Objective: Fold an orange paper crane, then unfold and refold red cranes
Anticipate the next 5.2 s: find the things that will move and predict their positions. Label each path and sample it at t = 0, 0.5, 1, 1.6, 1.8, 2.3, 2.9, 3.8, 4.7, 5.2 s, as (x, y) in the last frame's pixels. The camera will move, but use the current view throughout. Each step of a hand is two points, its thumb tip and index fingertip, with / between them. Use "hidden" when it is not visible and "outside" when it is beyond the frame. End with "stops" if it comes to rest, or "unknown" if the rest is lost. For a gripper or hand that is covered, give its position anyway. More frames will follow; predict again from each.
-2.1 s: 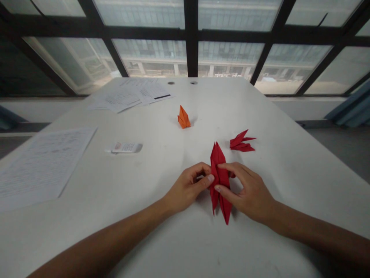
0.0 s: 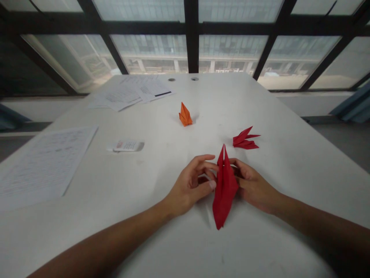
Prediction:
large red origami paper crane: (224, 186) (221, 189) (224, 184) (228, 178) (229, 178) (227, 175) (220, 176) (221, 185) (219, 183) (218, 175)
left hand: (216, 185)/(217, 160) (223, 179)/(224, 177) (226, 191)/(222, 178) (224, 194)/(222, 171) (223, 195)/(223, 176) (225, 196)/(229, 175) (214, 182)/(214, 166) (218, 178)/(213, 171) (209, 174)/(212, 164) (213, 177)/(217, 171)
right hand: (225, 177)/(220, 165) (221, 181)/(222, 171) (220, 183)/(221, 169) (222, 182)/(223, 170) (222, 183)/(223, 170) (224, 178)/(223, 169) (229, 179)/(226, 162) (227, 181)/(226, 164) (227, 178)/(226, 160) (226, 184)/(230, 167)

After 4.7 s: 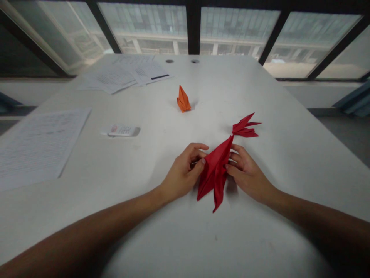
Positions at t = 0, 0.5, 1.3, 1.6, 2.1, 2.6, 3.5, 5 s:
large red origami paper crane: (215, 169) (214, 162) (216, 161) (213, 164) (199, 167) (205, 160) (215, 159) (214, 166)
left hand: (206, 160)/(209, 151) (209, 163)/(214, 157) (215, 169)/(211, 145) (215, 169)/(212, 153) (214, 175)/(213, 165) (216, 172)/(215, 165) (213, 169)/(216, 152) (215, 180)/(219, 149)
right hand: (223, 165)/(224, 147) (222, 170)/(228, 155) (225, 160)/(228, 143) (221, 165)/(225, 164) (220, 189)/(212, 174) (222, 182)/(208, 170) (224, 157)/(224, 152) (220, 166)/(222, 162)

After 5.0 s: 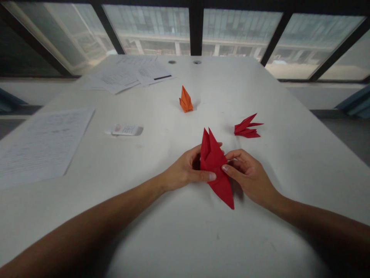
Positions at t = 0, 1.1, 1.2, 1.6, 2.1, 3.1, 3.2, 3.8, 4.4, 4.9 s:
large red origami paper crane: (216, 166) (221, 163) (221, 165) (221, 159) (219, 157) (222, 161) (222, 161) (226, 155) (220, 167) (222, 169)
left hand: (218, 180)/(221, 149) (221, 175)/(212, 156) (220, 173)/(211, 157) (214, 160)/(209, 156) (214, 156)/(207, 142) (209, 157)/(201, 143) (209, 157)/(200, 144) (208, 157)/(204, 145) (220, 170)/(208, 144) (219, 164)/(210, 147)
right hand: (222, 166)/(224, 162) (229, 161)/(232, 160) (230, 160)/(232, 159) (230, 155)/(234, 155) (224, 165)/(225, 165) (229, 155)/(229, 165) (229, 155)/(228, 164) (231, 150)/(233, 160) (227, 159)/(216, 165) (223, 166)/(225, 163)

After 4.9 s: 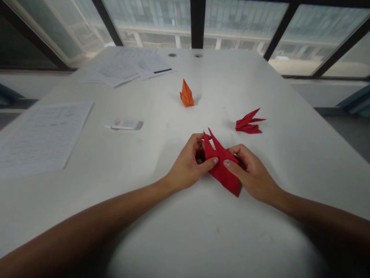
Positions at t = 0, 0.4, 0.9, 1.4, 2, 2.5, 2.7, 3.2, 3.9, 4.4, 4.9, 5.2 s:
large red origami paper crane: (223, 164) (225, 163) (215, 168) (214, 162) (227, 163) (212, 157) (211, 149) (216, 157) (230, 151) (219, 151) (218, 156) (220, 157)
left hand: (220, 159)/(211, 142) (221, 161)/(216, 146) (214, 149)/(211, 140) (206, 143)/(209, 144) (222, 165)/(218, 156) (206, 146)/(207, 143) (209, 144)/(209, 141) (208, 148)/(207, 147) (204, 148)/(210, 145) (209, 149)/(203, 137) (209, 153)/(205, 139) (215, 159)/(213, 142)
right hand: (224, 161)/(225, 158) (229, 154)/(234, 151) (223, 162)/(223, 159) (226, 168)/(218, 154) (231, 151)/(229, 154) (224, 163)/(224, 146) (227, 153)/(223, 141) (225, 157)/(227, 139) (234, 158)/(235, 142) (228, 156)/(232, 141) (226, 157)/(228, 147) (220, 162)/(222, 154)

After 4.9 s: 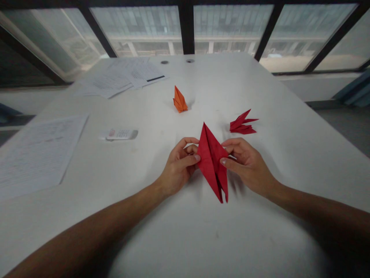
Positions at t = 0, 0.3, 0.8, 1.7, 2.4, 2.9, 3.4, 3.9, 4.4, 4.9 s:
large red origami paper crane: (213, 160) (215, 161) (213, 162) (216, 163) (209, 170) (210, 172) (209, 162) (212, 159) (215, 146) (209, 147)
left hand: (203, 158)/(199, 144) (209, 164)/(207, 147) (210, 168)/(207, 153) (205, 159)/(204, 147) (215, 167)/(203, 145) (199, 161)/(202, 156) (197, 147)/(201, 146) (198, 148)/(200, 145) (197, 152)/(204, 148) (206, 156)/(204, 149)
right hand: (221, 160)/(222, 149) (216, 166)/(217, 157) (217, 166)/(216, 164) (232, 156)/(234, 160) (224, 169)/(229, 171) (226, 168)/(229, 173) (233, 157)/(236, 164) (229, 153)/(223, 144) (234, 144)/(226, 142) (236, 143)/(225, 137)

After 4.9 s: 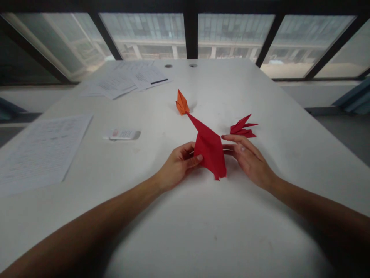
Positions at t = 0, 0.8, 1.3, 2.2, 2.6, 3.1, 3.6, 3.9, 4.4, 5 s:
large red origami paper crane: (210, 150) (213, 157) (214, 161) (215, 168) (215, 165) (217, 160) (215, 157) (215, 157) (212, 147) (219, 150)
left hand: (206, 158)/(205, 151) (214, 165)/(212, 156) (212, 159)/(212, 149) (206, 160)/(206, 147) (215, 177)/(210, 171) (207, 157)/(205, 167) (208, 157)/(206, 139) (206, 157)/(213, 155) (212, 174)/(207, 150) (214, 180)/(218, 159)
right hand: (236, 146)/(226, 140) (220, 165)/(224, 166) (225, 160)/(222, 159) (227, 146)/(230, 156) (220, 164)/(224, 159) (222, 157)/(226, 151) (223, 160)/(221, 156) (219, 169)/(215, 156) (218, 170)/(220, 159) (217, 163)/(221, 156)

